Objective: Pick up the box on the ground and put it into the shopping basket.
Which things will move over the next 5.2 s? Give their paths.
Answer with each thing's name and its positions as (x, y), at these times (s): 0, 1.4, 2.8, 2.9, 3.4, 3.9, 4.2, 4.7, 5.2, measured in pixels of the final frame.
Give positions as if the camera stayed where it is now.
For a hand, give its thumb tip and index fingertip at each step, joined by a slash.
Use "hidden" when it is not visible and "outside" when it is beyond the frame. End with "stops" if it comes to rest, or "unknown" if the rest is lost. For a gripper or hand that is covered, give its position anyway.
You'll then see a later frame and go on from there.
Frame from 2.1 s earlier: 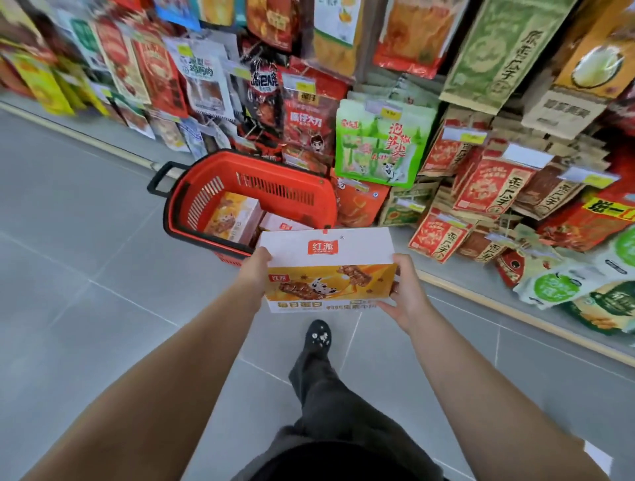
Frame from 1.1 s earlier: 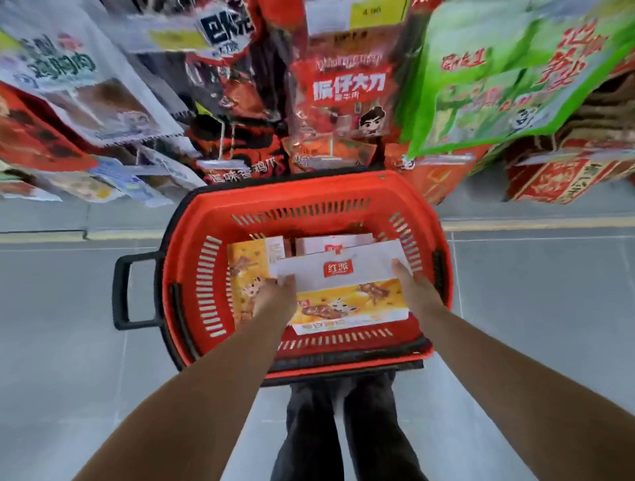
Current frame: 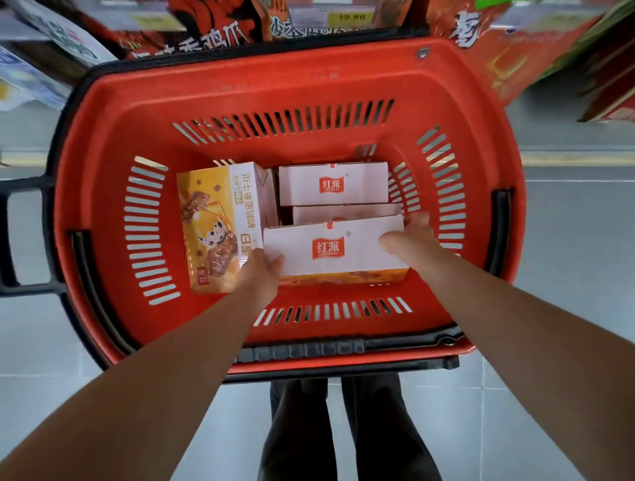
yellow and white snack box: (335, 251) (336, 270) (339, 283) stops
left hand: (280, 253)/(267, 254) (295, 295)/(312, 236) unknown
right hand: (384, 245)/(408, 217) (381, 289)/(371, 236) unknown

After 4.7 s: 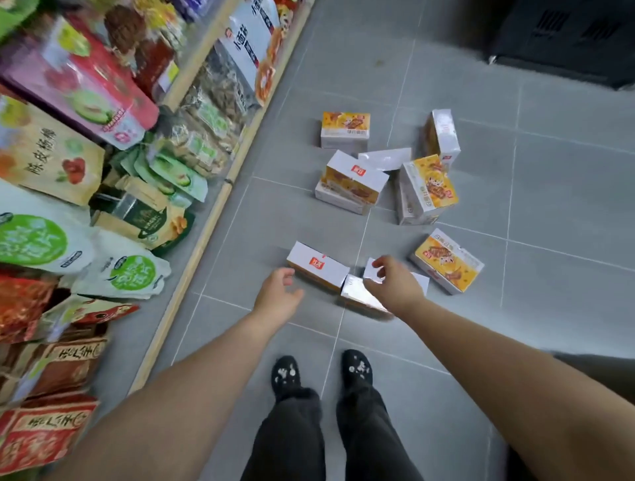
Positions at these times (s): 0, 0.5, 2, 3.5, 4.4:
yellow and white snack box: (317, 268) (319, 267) (245, 253) outside outside
left hand: (298, 290)/(290, 272) (291, 259)/(288, 242) (196, 308)/(159, 257) outside outside
right hand: (365, 280)/(373, 267) (329, 272)/(344, 259) (286, 261)/(271, 187) outside outside

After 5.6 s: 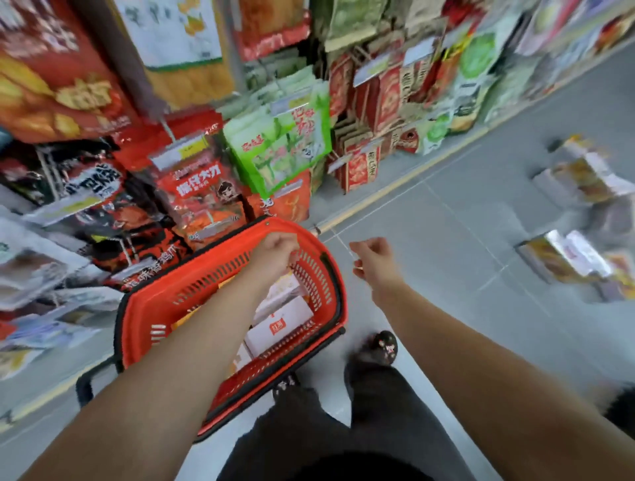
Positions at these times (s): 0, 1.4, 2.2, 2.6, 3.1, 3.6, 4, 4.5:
yellow and white snack box: (552, 257) (552, 257) (552, 257) (552, 257) (556, 259) (602, 221) outside outside
left hand: (296, 239)/(301, 237) outside outside (578, 220)/(571, 219) (559, 236)/(550, 238) (605, 197)/(611, 193) outside outside
right hand: (350, 247)/(363, 251) outside outside (622, 253)/(616, 262) (582, 265)/(578, 272) (634, 227)/(626, 238) outside outside

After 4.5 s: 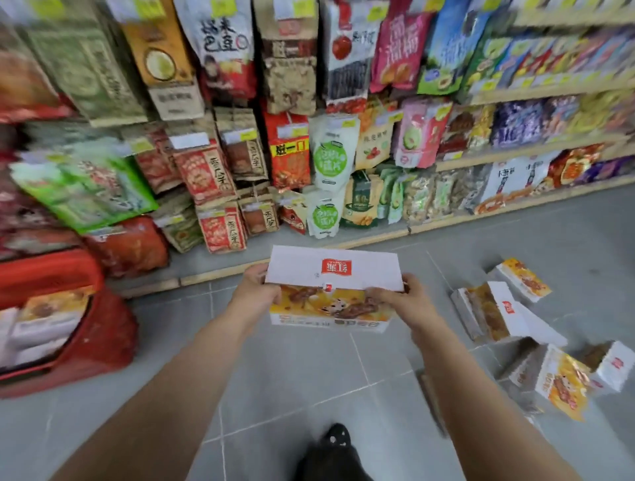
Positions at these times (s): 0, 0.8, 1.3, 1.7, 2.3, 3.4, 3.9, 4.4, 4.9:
yellow and white snack box: (333, 288) outside outside outside outside (44, 278) stops
left hand: (278, 300)/(285, 273) outside outside outside outside outside outside outside (135, 390)/(137, 393)
right hand: (365, 295)/(384, 282) outside/(19, 330) outside outside (4, 294)/(18, 286) outside outside outside outside

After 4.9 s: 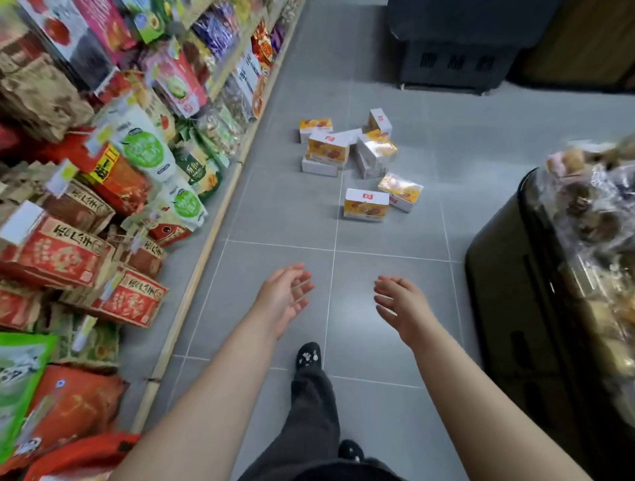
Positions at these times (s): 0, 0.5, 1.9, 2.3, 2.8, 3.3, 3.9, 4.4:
yellow and white snack box: (366, 204) (366, 204) (366, 199) (363, 204) (352, 128) (310, 96) (276, 249) (178, 361)
left hand: (299, 273)/(304, 266) (295, 158)/(298, 153) (350, 196)/(351, 184) (350, 200)/(354, 187) (344, 112)/(337, 91) (297, 73)/(263, 66) (234, 262)/(219, 297) (127, 429)/(132, 466)
right hand: (376, 281)/(378, 280) (366, 185)/(367, 184) (375, 199)/(381, 188) (375, 205)/(379, 192) (375, 129)/(381, 114) (329, 76)/(326, 79) (275, 203)/(266, 214) (151, 312)/(164, 307)

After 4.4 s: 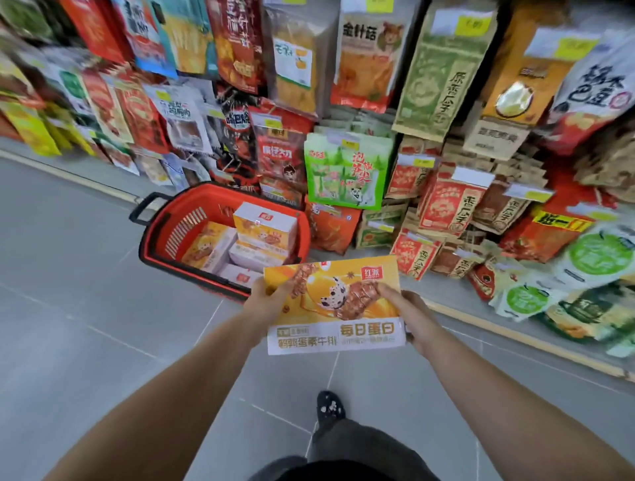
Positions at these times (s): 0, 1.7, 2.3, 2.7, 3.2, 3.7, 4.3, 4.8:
yellow and white snack box: (334, 304) (242, 255) (250, 261) (250, 261) (250, 261) hidden hidden hidden
left hand: (292, 273)/(272, 275) (232, 241)/(230, 238) (229, 206)/(237, 206) (284, 276)/(284, 274) (419, 425)/(429, 427) outside outside outside
right hand: (379, 284)/(386, 292) (267, 257)/(275, 259) (239, 237)/(238, 234) (280, 331)/(278, 331) outside outside outside outside

